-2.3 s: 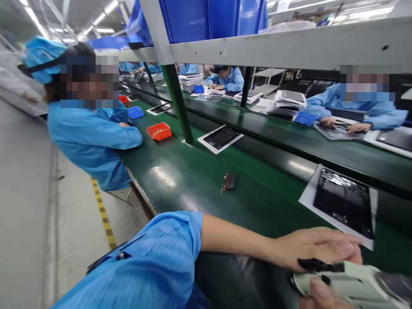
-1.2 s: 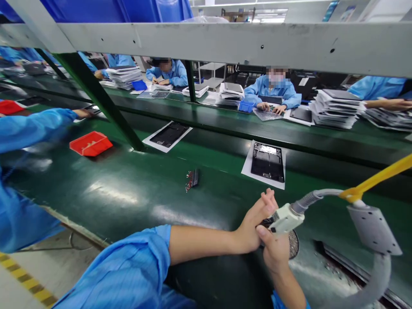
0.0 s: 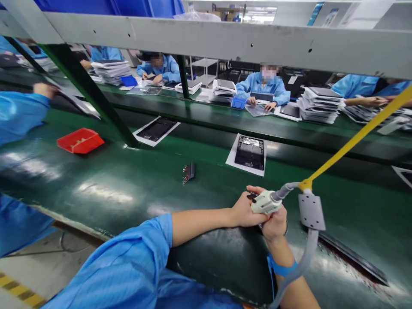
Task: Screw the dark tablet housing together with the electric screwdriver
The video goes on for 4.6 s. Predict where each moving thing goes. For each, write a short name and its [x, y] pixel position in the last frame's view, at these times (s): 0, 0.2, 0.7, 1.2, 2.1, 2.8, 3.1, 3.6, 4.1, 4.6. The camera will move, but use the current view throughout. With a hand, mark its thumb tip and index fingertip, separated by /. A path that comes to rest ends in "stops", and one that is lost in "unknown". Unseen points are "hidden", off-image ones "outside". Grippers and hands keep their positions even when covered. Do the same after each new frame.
white electric screwdriver: [265, 203] [269, 202] [264, 187] [270, 191] [296, 197] [293, 195] [291, 195] [288, 195] [295, 196] [294, 195]
dark tablet housing with white backing sheet: [249, 152] [249, 152] [256, 153] [245, 177] [227, 216] stops
left hand: [271, 220]/[264, 213] [265, 222]/[257, 215] [233, 157]/[231, 158] unknown
right hand: [278, 206]/[255, 191] [256, 206]/[253, 190] [249, 193]/[248, 188] [256, 191]/[255, 191] [271, 195]/[274, 192] [267, 196]/[271, 194] [266, 196]/[270, 195] [265, 195]/[269, 193] [271, 193]/[273, 191] [270, 193]/[273, 191]

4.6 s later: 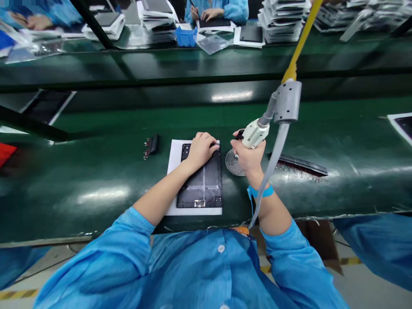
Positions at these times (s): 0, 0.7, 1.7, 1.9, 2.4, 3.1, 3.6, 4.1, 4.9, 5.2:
white electric screwdriver: [254, 134] [244, 117] [239, 121] [237, 122] [265, 134] [269, 130] [239, 117] [235, 119] [247, 132] [252, 131]
right hand: [232, 140]/[235, 137] [222, 125]/[227, 121] [218, 130]/[224, 127] [218, 129]/[224, 126] [238, 141]/[244, 137] [236, 135]/[242, 131] [218, 126]/[224, 123] [215, 128]/[220, 126] [223, 136]/[229, 133] [231, 133]/[234, 130]

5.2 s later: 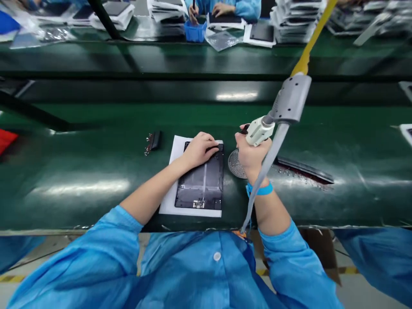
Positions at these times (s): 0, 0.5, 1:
left hand: [216, 149]/[218, 147] [218, 161]/[219, 148] [221, 160]/[221, 145]

